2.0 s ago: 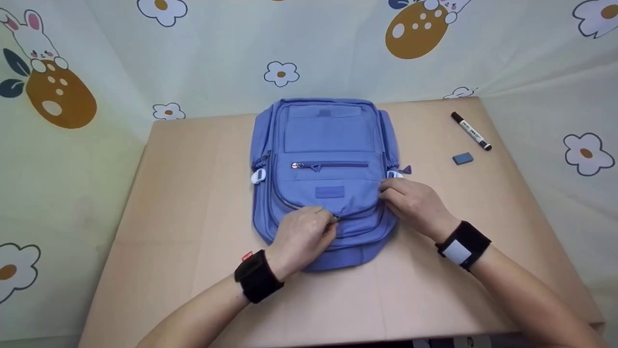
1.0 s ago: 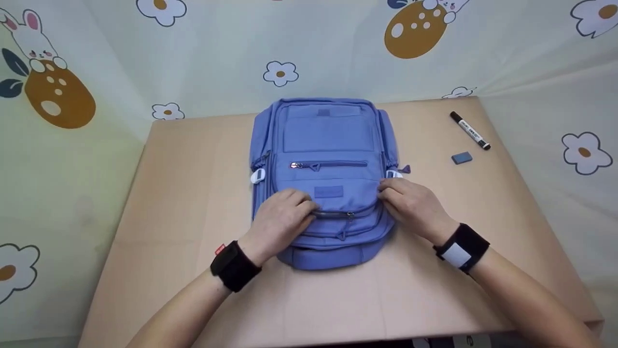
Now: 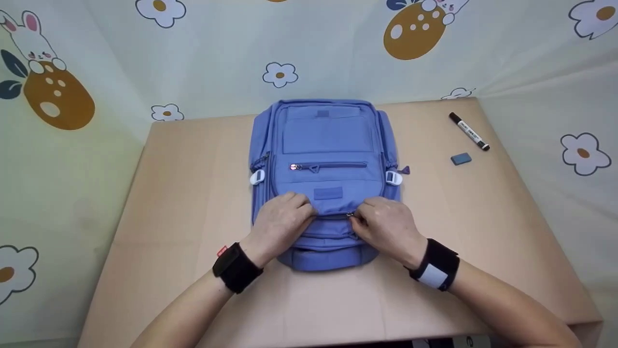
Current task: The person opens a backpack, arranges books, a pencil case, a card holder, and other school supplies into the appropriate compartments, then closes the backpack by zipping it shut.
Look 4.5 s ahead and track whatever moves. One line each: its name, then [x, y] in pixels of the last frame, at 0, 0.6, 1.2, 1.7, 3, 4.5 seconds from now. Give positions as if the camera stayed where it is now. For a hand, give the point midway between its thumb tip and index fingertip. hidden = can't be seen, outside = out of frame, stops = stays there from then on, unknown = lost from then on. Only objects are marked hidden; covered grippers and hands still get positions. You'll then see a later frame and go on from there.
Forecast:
left hand: [312, 216] [313, 215] [345, 213] [336, 213] [335, 216] [341, 216]
right hand: [353, 222] [379, 211] [380, 209] [379, 209] [387, 185] [362, 206]

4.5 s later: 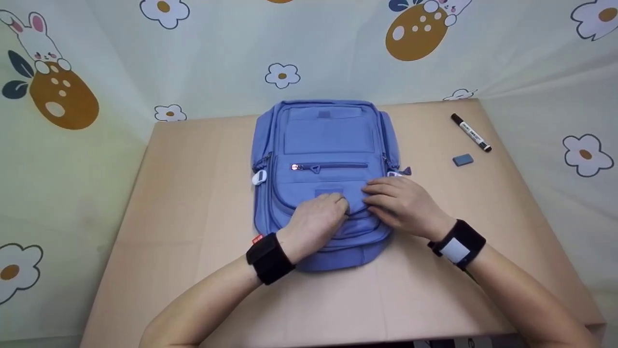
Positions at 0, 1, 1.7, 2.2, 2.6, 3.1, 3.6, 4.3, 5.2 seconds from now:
left hand: [342, 216] [326, 207] [302, 189] [290, 172] [289, 162] stops
right hand: [363, 206] [365, 202] [371, 176] [375, 161] [376, 158] [388, 153] [438, 149] [454, 161] [456, 165]

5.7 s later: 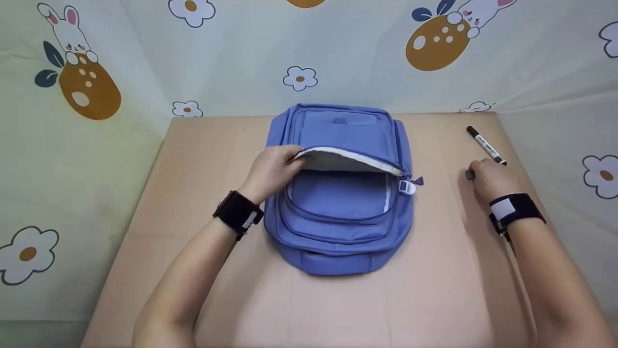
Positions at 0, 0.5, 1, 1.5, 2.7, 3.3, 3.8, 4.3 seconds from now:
small blue eraser: [470, 174] [465, 171] [437, 178] [360, 191] [344, 183] stops
right hand: [468, 175] [460, 173] [432, 182] [360, 197] [391, 196] [476, 156] [497, 155] [491, 163]

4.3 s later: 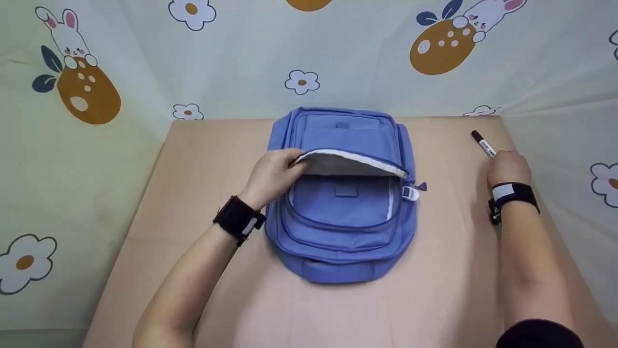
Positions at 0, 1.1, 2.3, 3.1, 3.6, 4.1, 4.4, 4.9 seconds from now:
black and white marker: [489, 149] [486, 132] [374, 181] [341, 177] [340, 179] [345, 180] [345, 180] hidden
left hand: [304, 166] [302, 167] [305, 162] [306, 158] [306, 159] [305, 162] [304, 167] [302, 194]
right hand: [495, 169] [493, 146] [394, 183] [357, 183] [359, 184] [402, 191] [427, 177] [405, 175]

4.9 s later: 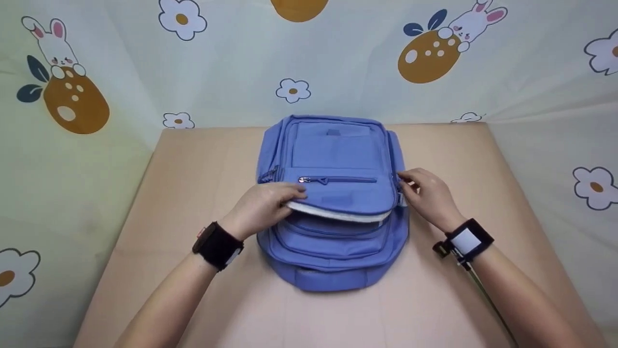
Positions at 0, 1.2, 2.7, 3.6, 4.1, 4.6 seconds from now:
left hand: [295, 201] [363, 216] [367, 224] [383, 224] stops
right hand: [396, 181] [392, 180] [395, 194] [396, 197] [397, 204] [397, 210]

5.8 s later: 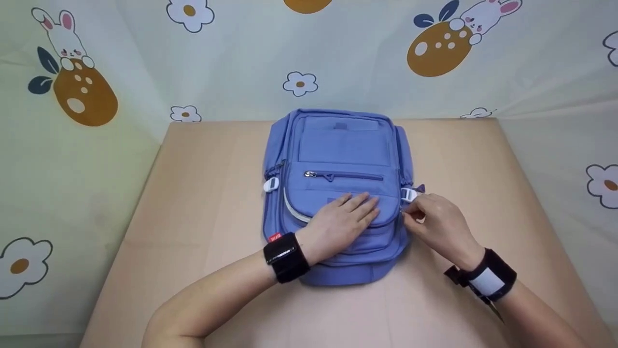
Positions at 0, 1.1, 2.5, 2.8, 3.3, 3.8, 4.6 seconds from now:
left hand: [367, 219] [358, 221] [346, 221] [345, 221] [325, 219] [318, 219] [318, 220]
right hand: [403, 217] [396, 231] [372, 240] [364, 239] [366, 240] [362, 242] [335, 238]

